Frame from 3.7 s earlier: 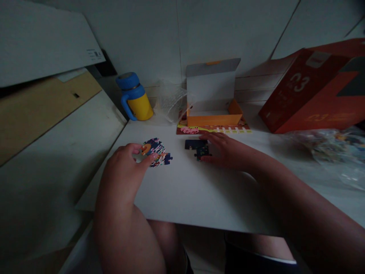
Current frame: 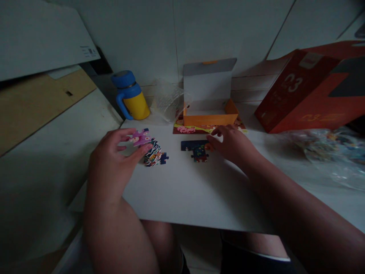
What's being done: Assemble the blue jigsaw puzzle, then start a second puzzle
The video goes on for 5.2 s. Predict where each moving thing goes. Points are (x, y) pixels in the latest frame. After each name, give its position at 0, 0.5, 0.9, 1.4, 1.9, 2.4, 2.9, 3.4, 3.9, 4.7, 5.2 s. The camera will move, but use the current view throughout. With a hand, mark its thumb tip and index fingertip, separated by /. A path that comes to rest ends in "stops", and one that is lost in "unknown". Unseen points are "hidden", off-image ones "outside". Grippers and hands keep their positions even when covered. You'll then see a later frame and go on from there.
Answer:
blue puzzle piece with orange patch: (208, 145) (208, 145) (208, 145) (208, 145) (208, 145) (208, 145) (208, 145) (208, 145) (209, 147) (204, 153) (204, 152)
pink puzzle piece with beige spot: (141, 138) (196, 137) (238, 128) (253, 136) (265, 136) stops
blue puzzle piece with yellow figure: hidden (146, 145) (146, 145) (150, 143) (204, 144) (216, 138) (224, 134) (222, 143) (220, 144) (222, 151) (222, 152)
blue corner puzzle piece: hidden hidden hidden hidden hidden (212, 148) (187, 129) (217, 174) (215, 175) (211, 176) (214, 162)
left hand: (150, 144)/(138, 131) (196, 153)/(190, 132) (149, 146)/(134, 144) (150, 141)/(146, 141) (200, 143)/(196, 145) (212, 145)/(209, 148) (181, 132)/(181, 138) (211, 168)/(218, 166) (209, 169)/(212, 164) (204, 170)/(207, 173) (204, 158)/(205, 166)
right hand: (208, 136)/(212, 136) (200, 133)/(202, 141) (242, 125)/(239, 124) (252, 134)/(256, 134) (209, 158)/(204, 152) (216, 149)/(215, 147) (223, 127)/(223, 130) (220, 137)/(220, 140) (219, 139)/(218, 141) (220, 145)/(222, 147) (221, 141)/(223, 144)

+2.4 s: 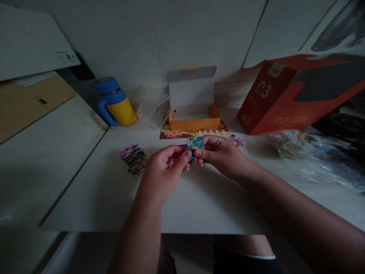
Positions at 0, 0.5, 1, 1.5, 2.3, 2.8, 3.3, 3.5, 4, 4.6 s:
blue puzzle piece with orange patch: (195, 150) (195, 150) (195, 150) (194, 152) (190, 158) stops
blue puzzle piece with yellow figure: (196, 144) (207, 138) (207, 147) (205, 148) (208, 154) stops
blue corner puzzle piece: (191, 155) (166, 137) (198, 180) (197, 181) (194, 181) (195, 168) (192, 158) (197, 156) (224, 157) (227, 158)
left hand: (192, 152)/(191, 154) (162, 140)/(164, 146) (195, 173)/(202, 170) (193, 174)/(197, 169) (188, 176)/(192, 178) (188, 164)/(189, 171) (185, 154)/(189, 164) (192, 163)/(195, 169) (190, 170)/(193, 163) (181, 164)/(184, 161)
right hand: (195, 155)/(196, 153) (206, 132)/(207, 134) (206, 141)/(205, 143) (204, 143)/(204, 145) (205, 149)/(208, 150) (206, 145)/(208, 148) (193, 155)/(193, 158) (195, 149)/(194, 150) (217, 150)/(219, 150) (222, 150)/(221, 151)

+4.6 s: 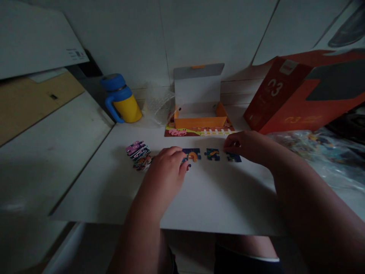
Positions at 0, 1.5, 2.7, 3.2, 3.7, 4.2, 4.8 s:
pink puzzle piece with beige spot: hidden (234, 130) (200, 167) (191, 166) (194, 183) (190, 183) (197, 189)
pink edge puzzle piece with rings: (135, 148) (140, 146) (212, 189) (211, 188) (217, 186) (212, 186) (211, 187)
left hand: (185, 161)/(188, 159) (146, 144)/(139, 141) (201, 166)/(201, 157) (190, 162)/(197, 160) (194, 176)/(201, 180) (189, 176)/(196, 177) (196, 181)/(198, 185)
right hand: (228, 149)/(226, 151) (233, 131)/(238, 130) (206, 163)/(203, 158) (209, 204)/(208, 179) (224, 190)/(212, 188) (212, 193)/(211, 179) (215, 195)/(209, 184)

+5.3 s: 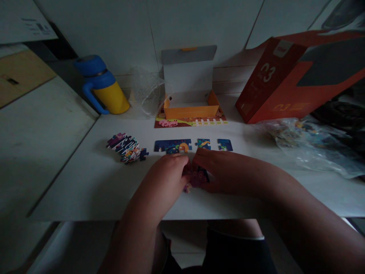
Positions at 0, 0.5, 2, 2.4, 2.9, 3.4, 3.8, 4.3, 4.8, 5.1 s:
pink puzzle piece with beige spot: (188, 180) (194, 182) (197, 178) (197, 178) (197, 178) (197, 178) (204, 177) (196, 165) (198, 164) hidden
pink edge puzzle piece with rings: (200, 177) (206, 178) (213, 177) (213, 177) (213, 177) (213, 177) (215, 176) (206, 163) stops
purple puzzle piece with dark edge: (116, 140) (116, 140) (118, 139) (118, 136) (151, 137) (192, 155) (200, 145) (205, 143) (219, 179) (211, 180)
left hand: (186, 174)/(190, 175) (189, 188)/(189, 182) (118, 142)/(113, 145) (116, 142)/(109, 141) (143, 140)/(143, 132) (184, 150)/(192, 143) (205, 190)/(206, 178) (196, 169)/(199, 168) (196, 166)/(198, 171) (196, 166)/(198, 171)
right hand: (204, 182)/(195, 172) (207, 181)/(206, 174) (205, 124)/(219, 139) (205, 126)/(217, 139) (195, 139)/(199, 144) (193, 154)/(191, 149) (203, 143)/(204, 138) (206, 149)/(202, 138) (214, 173)/(218, 176) (209, 173)/(216, 180)

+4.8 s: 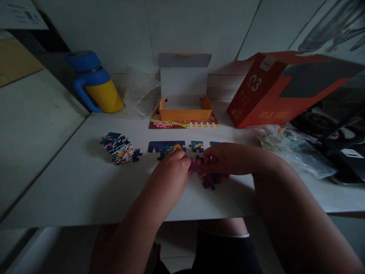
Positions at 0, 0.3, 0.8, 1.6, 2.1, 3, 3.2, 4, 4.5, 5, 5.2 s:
blue puzzle piece with yellow figure: (197, 146) (197, 146) (197, 146) (197, 146) (197, 146) (199, 145) (199, 143) (191, 144) (190, 145) (179, 141) (184, 142)
purple puzzle piece with dark edge: (210, 180) (203, 181) (203, 182) (206, 184) stops
blue edge puzzle piece with pink tab: (109, 139) (109, 139) (109, 139) (109, 139) (109, 139) (113, 138) (113, 137) (110, 137) (109, 135) (157, 135) (182, 149)
left hand: (189, 167)/(190, 172) (189, 167)/(190, 172) (190, 167)/(191, 172) (188, 165)/(190, 166) (104, 138)/(98, 143) (112, 138)/(102, 132) (111, 138)/(102, 130) (108, 136)/(103, 129) (106, 133)/(101, 128) (153, 141)/(154, 136) (179, 148)/(183, 149)
right hand: (206, 174)/(210, 177) (201, 174)/(208, 181) (203, 175)/(212, 183) (200, 140)/(212, 150) (201, 133)/(212, 144) (199, 148)/(203, 142) (199, 148)/(202, 140) (191, 143)/(192, 140) (192, 142)/(193, 140) (185, 144)/(189, 137) (186, 141)/(191, 134)

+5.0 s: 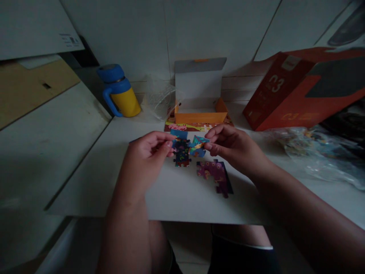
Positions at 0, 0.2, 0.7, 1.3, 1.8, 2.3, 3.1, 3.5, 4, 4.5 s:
blue puzzle piece with yellow figure: (198, 143) (203, 144) (200, 143) (183, 147) (185, 147) (189, 147) (197, 149) (196, 148) (200, 149) (210, 142)
blue edge puzzle piece with pink tab: (179, 137) (201, 151) (204, 148) (211, 139) (212, 139) (212, 139) (208, 151) (219, 142) hidden hidden
left hand: (173, 143)/(173, 139) (198, 150)/(201, 151) (199, 144)/(198, 150) (182, 147)/(180, 151) (183, 149)/(183, 147) (189, 149)/(186, 141) (196, 152)/(193, 143) (194, 152)/(191, 141) (199, 155)/(196, 143) (203, 159)/(207, 154)
right hand: (205, 146)/(207, 139) (206, 143)/(208, 136) (203, 147)/(205, 135) (213, 139)/(214, 135) (216, 138)/(214, 134) (213, 138)/(213, 137) (206, 149)/(206, 147) (218, 140)/(220, 141) (207, 148)/(205, 147) (211, 141)/(210, 141)

